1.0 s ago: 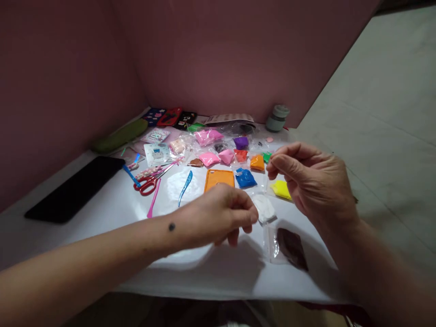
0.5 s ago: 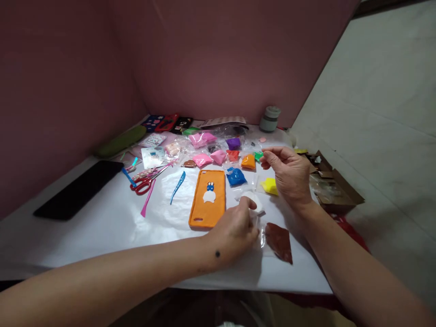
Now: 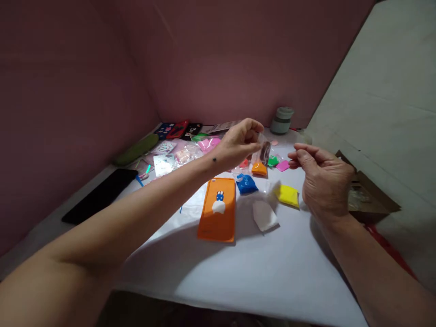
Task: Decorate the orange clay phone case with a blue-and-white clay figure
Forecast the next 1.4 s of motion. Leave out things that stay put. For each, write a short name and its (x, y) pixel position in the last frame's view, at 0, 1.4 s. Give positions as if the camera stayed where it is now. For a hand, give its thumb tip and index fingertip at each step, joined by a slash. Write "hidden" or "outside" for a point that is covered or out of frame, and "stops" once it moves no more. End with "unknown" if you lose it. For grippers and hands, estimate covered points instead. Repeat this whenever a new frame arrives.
bag of brown clay: (264, 153) (227, 151)
left hand: (260, 146)/(265, 134) (198, 191)/(204, 193)
right hand: (297, 150)/(293, 146) (216, 190)/(220, 197)

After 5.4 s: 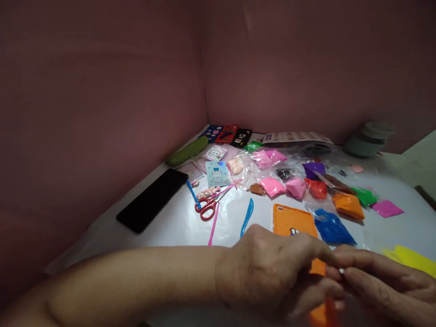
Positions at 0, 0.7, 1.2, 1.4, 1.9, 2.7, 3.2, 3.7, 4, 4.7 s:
small white clay piece: (341, 271) (326, 273) (328, 272) (331, 270) (328, 264) (326, 264) (326, 266) stops
left hand: (348, 294)/(336, 269) (348, 303)/(325, 276) (326, 276)/(322, 273) (319, 267)/(321, 272) (316, 258)/(324, 269) (313, 260)/(319, 267) (315, 261)/(317, 269) (324, 271)/(322, 271) (335, 277)/(322, 270) (321, 271)/(319, 268)

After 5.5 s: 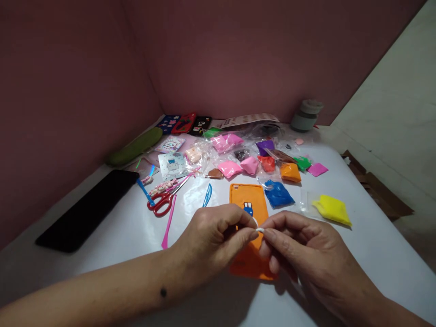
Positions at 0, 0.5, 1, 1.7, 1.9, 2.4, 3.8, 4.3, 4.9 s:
small white clay piece: (260, 230) (259, 233) (259, 232) (259, 234) (259, 234) (261, 233) hidden hidden (267, 221)
left hand: (251, 229)/(255, 239) (251, 230)/(256, 236) (252, 232)/(258, 238) (251, 233)/(256, 239) (254, 234)/(256, 238) (249, 226)/(255, 232) (249, 226)/(256, 228) (248, 224)/(255, 229) (243, 215)/(250, 219)

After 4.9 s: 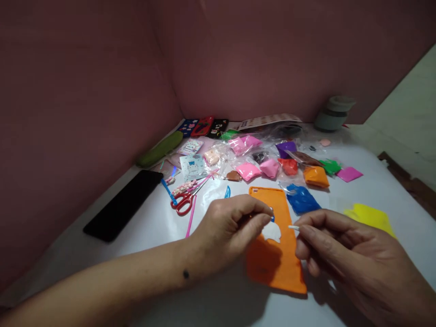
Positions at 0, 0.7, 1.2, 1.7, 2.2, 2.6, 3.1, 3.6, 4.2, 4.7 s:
small white clay piece: (294, 227) (292, 227) (290, 231) (286, 240) (284, 243) (289, 234) (296, 220) (288, 225) (283, 226) (283, 234)
left hand: (267, 219)/(274, 224) (266, 217)/(272, 223) (269, 223)/(274, 225) (278, 241)/(284, 238) (282, 242)/(283, 242) (267, 223)/(272, 218) (255, 201)/(261, 200) (264, 215)/(271, 216) (271, 229)/(281, 234) (274, 231)/(285, 232)
right hand: (296, 223)/(295, 231) (295, 225)/(292, 233) (293, 231)/(290, 238) (292, 246)/(287, 253) (292, 247)/(283, 253) (295, 236)/(292, 245) (298, 220)/(295, 226) (294, 224)/(289, 231) (293, 224)/(287, 243) (284, 231)/(284, 245)

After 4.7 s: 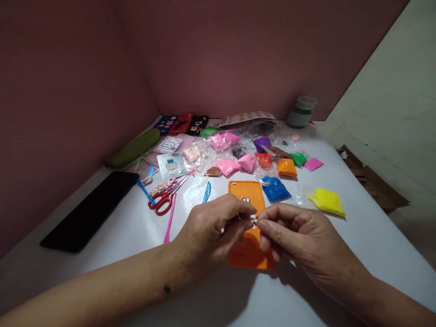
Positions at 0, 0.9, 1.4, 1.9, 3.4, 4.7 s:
left hand: (246, 219)/(256, 219) (248, 223)/(252, 228) (246, 220)/(252, 225) (243, 221)/(247, 230) (252, 234)/(254, 238) (258, 219)/(259, 222)
right hand: (255, 218)/(256, 231) (255, 217)/(259, 248) (258, 214)/(266, 249) (255, 217)/(253, 240) (253, 224)/(261, 253) (255, 220)/(250, 234)

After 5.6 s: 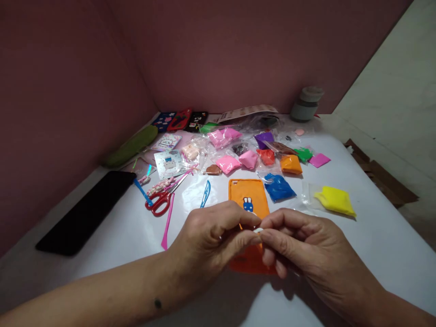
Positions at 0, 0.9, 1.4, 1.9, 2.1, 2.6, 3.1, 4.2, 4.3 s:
small white clay piece: (258, 231) (258, 229) (251, 216) (227, 199) (223, 207) (215, 211) (216, 212) (230, 219) (230, 220)
orange clay phone case: (251, 223) (251, 223) (251, 223) (251, 223) (251, 223) (245, 225) (237, 230) (237, 234) (237, 234)
left hand: (256, 234)/(261, 232) (255, 229)/(257, 235) (249, 217)/(250, 223) (232, 199)/(230, 206) (229, 206)/(226, 213) (219, 212)/(218, 213) (213, 213)/(214, 216) (225, 217)/(229, 225) (225, 217)/(229, 227)
right hand: (254, 230)/(259, 241) (254, 225)/(257, 246) (264, 214)/(261, 234) (275, 228)/(276, 223) (272, 218)/(272, 211) (242, 202)/(244, 200) (238, 213)/(248, 203) (238, 215)/(235, 184) (239, 215)/(236, 185)

